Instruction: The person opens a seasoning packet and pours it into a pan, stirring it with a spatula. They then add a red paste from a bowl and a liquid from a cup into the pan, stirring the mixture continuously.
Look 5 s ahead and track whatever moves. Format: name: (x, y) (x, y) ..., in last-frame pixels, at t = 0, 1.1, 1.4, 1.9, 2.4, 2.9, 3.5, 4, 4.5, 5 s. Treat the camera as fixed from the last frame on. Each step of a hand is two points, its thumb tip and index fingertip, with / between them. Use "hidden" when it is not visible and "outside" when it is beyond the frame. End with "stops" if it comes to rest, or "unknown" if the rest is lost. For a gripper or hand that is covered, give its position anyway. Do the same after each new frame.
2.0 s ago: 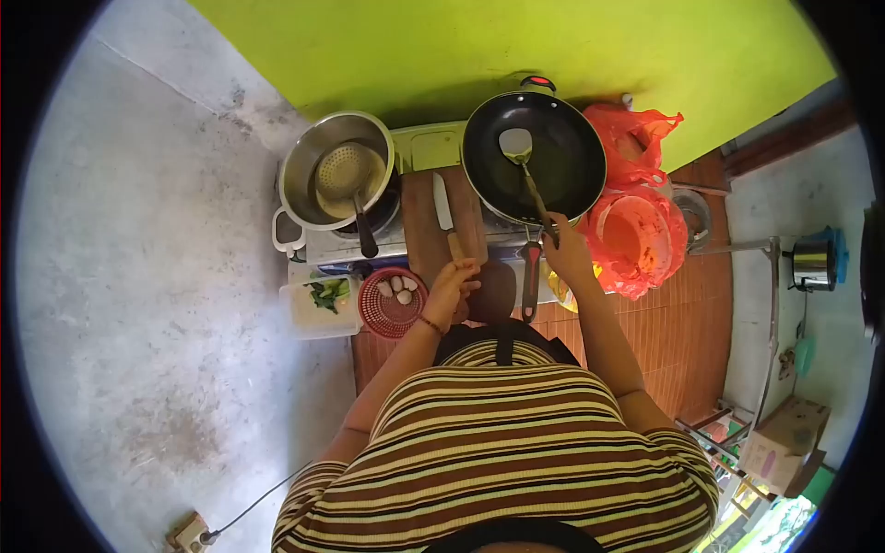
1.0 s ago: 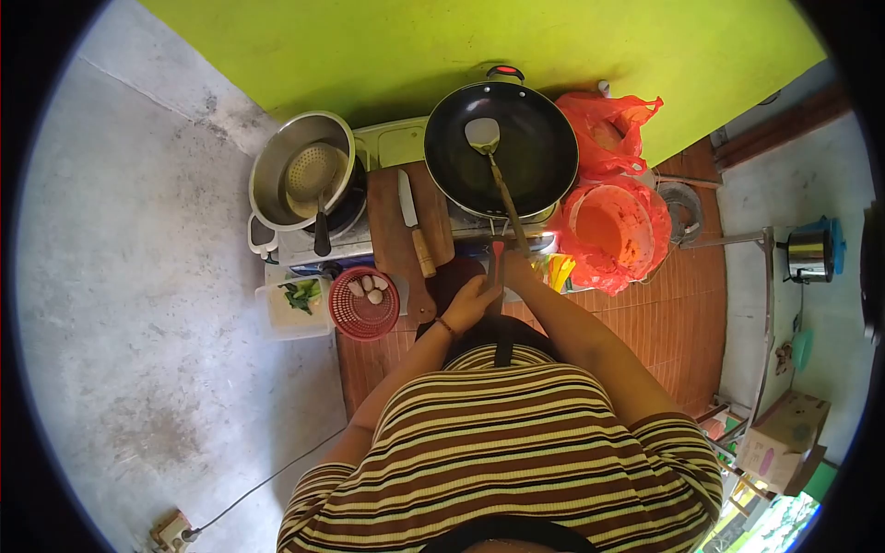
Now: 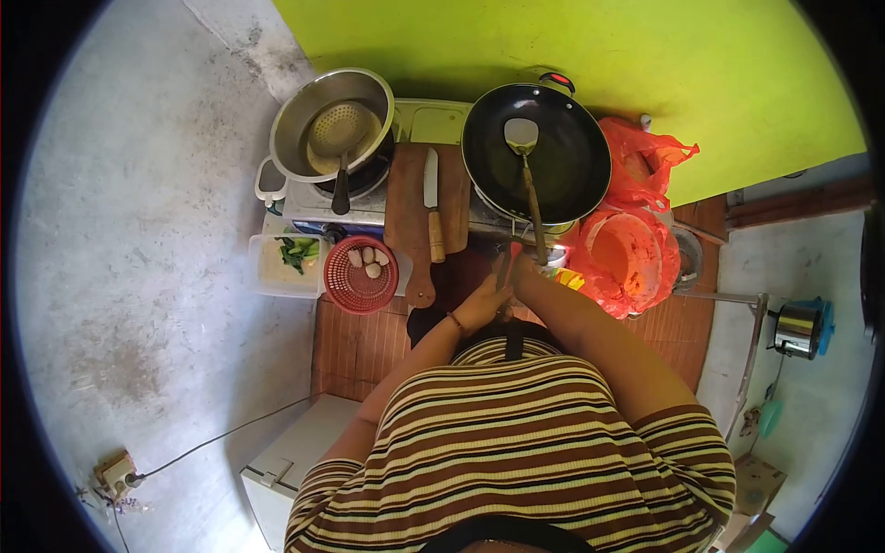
yellow cooking oil pouch: (567, 279) (567, 279) (543, 291) (550, 289) (584, 296) (575, 259) (613, 204) (610, 195) (626, 186) (609, 196)
left hand: (512, 288)/(511, 287) (510, 291)/(510, 284) (502, 295)/(495, 284) (528, 284)/(524, 270) (568, 298)/(574, 285) (554, 249)/(564, 229) (519, 270)/(523, 252) stops
right hand: (498, 272)/(502, 271) (508, 273)/(509, 269) (555, 278)/(549, 272) (567, 307)/(565, 303) (620, 301)/(639, 279) (588, 289)/(589, 271) (636, 223)/(637, 213) (637, 208)/(636, 199) (649, 207)/(649, 198) (632, 213)/(631, 205)

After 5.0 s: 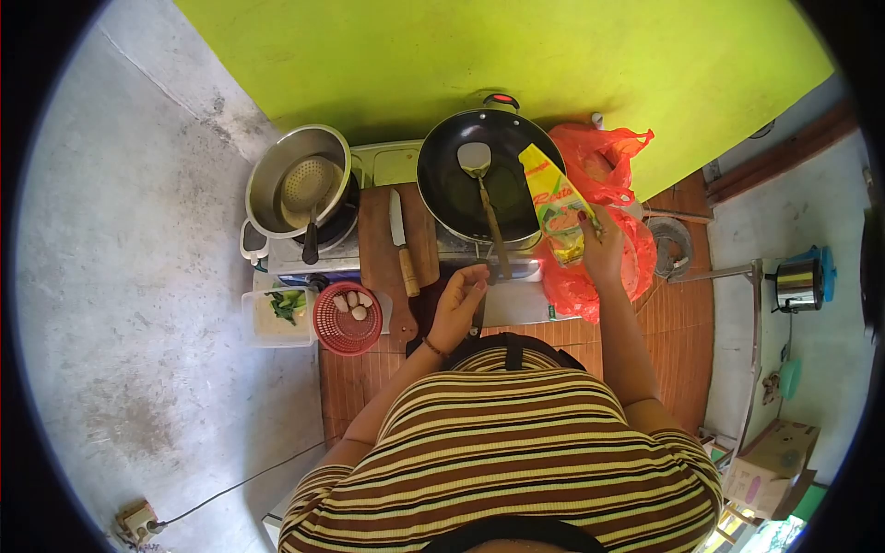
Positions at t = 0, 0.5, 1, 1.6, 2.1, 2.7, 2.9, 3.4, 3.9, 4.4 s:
metal spatula with wooden handle: (488, 205) (488, 205) (488, 205) (488, 205) (488, 205) (488, 205) (488, 205) (497, 202) (536, 241) (504, 215)
yellow cooking oil pouch: (557, 202) (562, 202) (571, 211) (573, 298) (505, 311) (506, 297) stops
left hand: (482, 285)/(485, 270) (480, 280)/(483, 267) (491, 266)/(493, 249) (534, 298)/(538, 282) (473, 297)/(465, 278) (486, 318)/(470, 290) (485, 316)/(469, 289) (478, 304)/(471, 286) (477, 319)/(471, 293) (481, 297)/(483, 299)
right hand: (583, 213)/(582, 206) (587, 216)/(585, 210) (593, 240)/(592, 231) (588, 307)/(589, 294) (524, 312)/(520, 305) (529, 300)/(522, 284) (535, 302)/(532, 281) (513, 240)/(514, 238) (570, 292)/(564, 264) (534, 261)/(529, 240)

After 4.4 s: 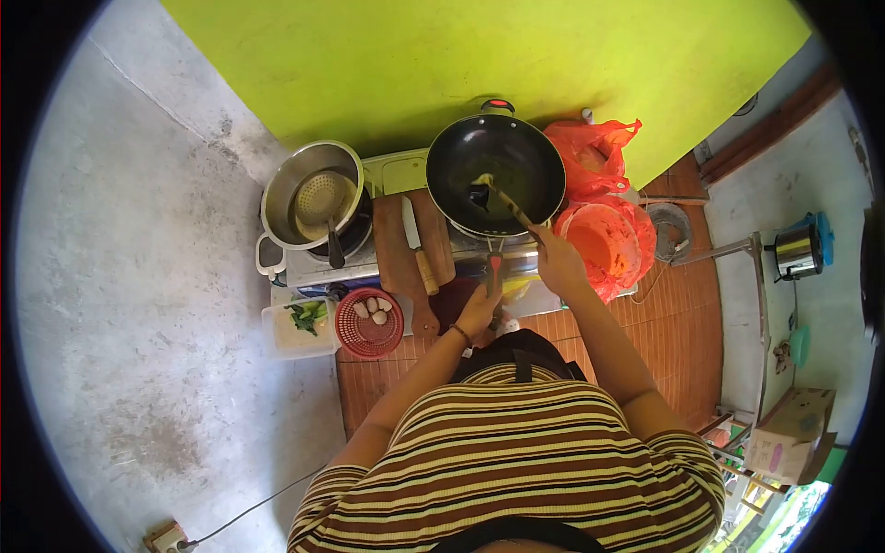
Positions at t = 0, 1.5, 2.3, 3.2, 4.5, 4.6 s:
metal spatula with wooden handle: (513, 209) (527, 187) (529, 194) (634, 216) (625, 261) (627, 260)
left hand: (498, 288)/(499, 289) (489, 285)/(488, 297) (487, 289)/(488, 294) (549, 274)/(541, 245) (555, 275)/(547, 253) (555, 274)/(548, 252)
right hand: (544, 248)/(537, 230) (548, 204)/(545, 199) (559, 212)/(557, 205) (665, 272)/(658, 256) (647, 275)/(640, 274) (650, 277)/(642, 275)

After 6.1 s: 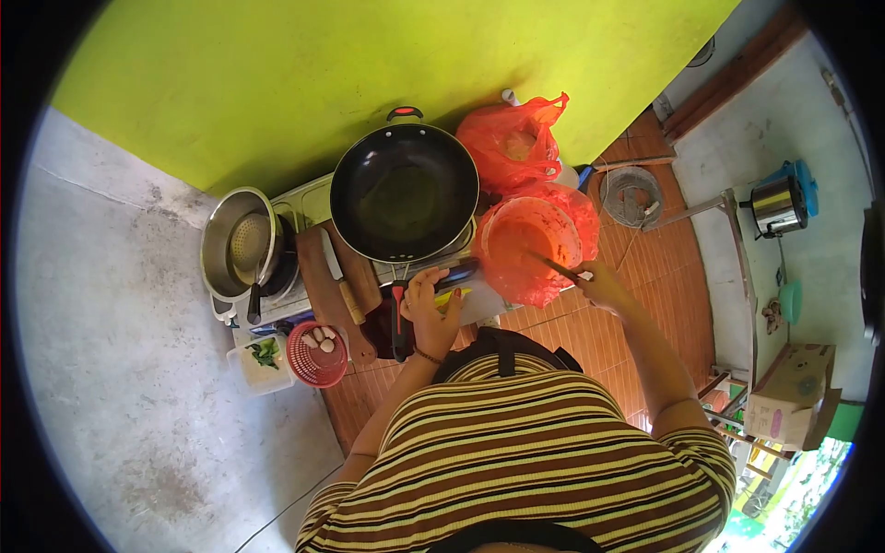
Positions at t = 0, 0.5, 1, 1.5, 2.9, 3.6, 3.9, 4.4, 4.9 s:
metal spatula with wooden handle: (550, 264) (550, 255) (550, 277) (566, 254) (569, 254) (545, 275) (554, 276) (566, 252) (557, 262)
left hand: (458, 294)/(446, 273) (467, 293)/(456, 272) (455, 290)/(445, 271) (457, 288)/(447, 270) (514, 322)/(505, 313) (531, 314)/(516, 308) (531, 305)/(519, 301) (529, 300)/(518, 296) (529, 302)/(518, 294)
right hand: (581, 282)/(572, 277) (575, 285)/(562, 267) (576, 284)/(569, 286) (599, 287)/(586, 266) (605, 286)/(589, 269) (567, 299)/(562, 291) (570, 285)/(567, 285) (598, 278)/(588, 268) (587, 282)/(580, 274)

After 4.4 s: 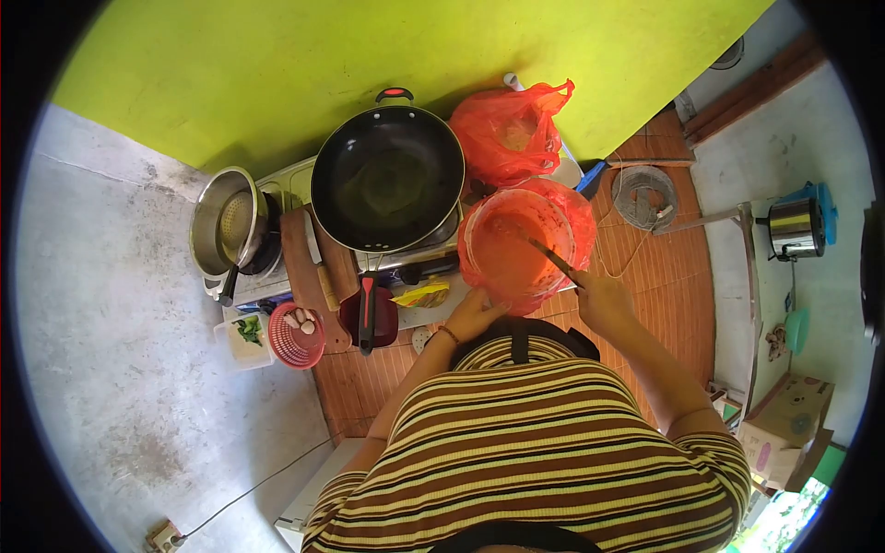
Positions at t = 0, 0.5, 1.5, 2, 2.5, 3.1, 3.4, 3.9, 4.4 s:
metal spatula with wooden handle: (552, 257) (540, 267) (543, 276) (543, 275) (529, 216) (427, 190) (441, 178) (432, 177) (531, 152)
left hand: (507, 305)/(498, 297) (507, 307)/(498, 295) (492, 312)/(486, 298) (491, 315)/(487, 295) (486, 311)/(491, 290) (468, 315)/(470, 292) (470, 312)/(470, 287) (473, 313)/(474, 289) (484, 307)/(486, 282)
right hand: (584, 290)/(575, 277) (571, 293)/(565, 283) (584, 301)/(576, 296) (586, 304)/(579, 297) (600, 261)/(587, 246) (481, 225)/(469, 207) (477, 198)/(469, 188) (483, 201)/(470, 188) (574, 183)/(566, 174)

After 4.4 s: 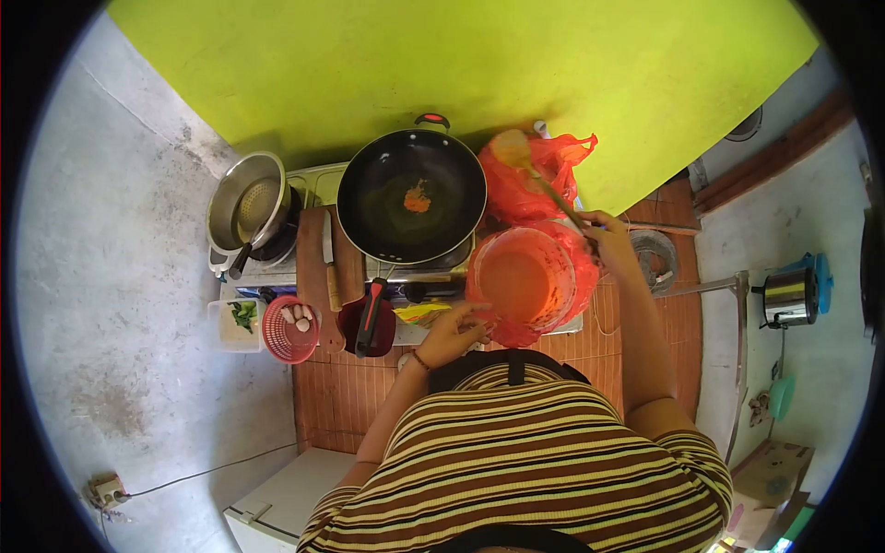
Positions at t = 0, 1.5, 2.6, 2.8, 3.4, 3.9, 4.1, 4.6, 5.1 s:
metal spatula with wooden handle: (550, 194) (549, 194) (576, 205) (571, 207) (568, 208) (568, 198) (506, 197) (458, 212) (441, 215)
left hand: (485, 328)/(490, 306) (483, 319)/(491, 301) (488, 322)/(495, 304) (490, 323)/(496, 304) (490, 321)/(497, 303) (490, 319)/(496, 300) (487, 319)/(495, 301) (428, 313)/(431, 293) (344, 317)/(341, 299)
right hand: (585, 227)/(578, 219) (566, 211)/(565, 206) (601, 225)/(597, 222) (591, 224)/(587, 219) (596, 223)/(590, 220) (616, 222)/(605, 219) (557, 222)/(546, 216) (512, 260)/(497, 239) (475, 269)/(463, 244)

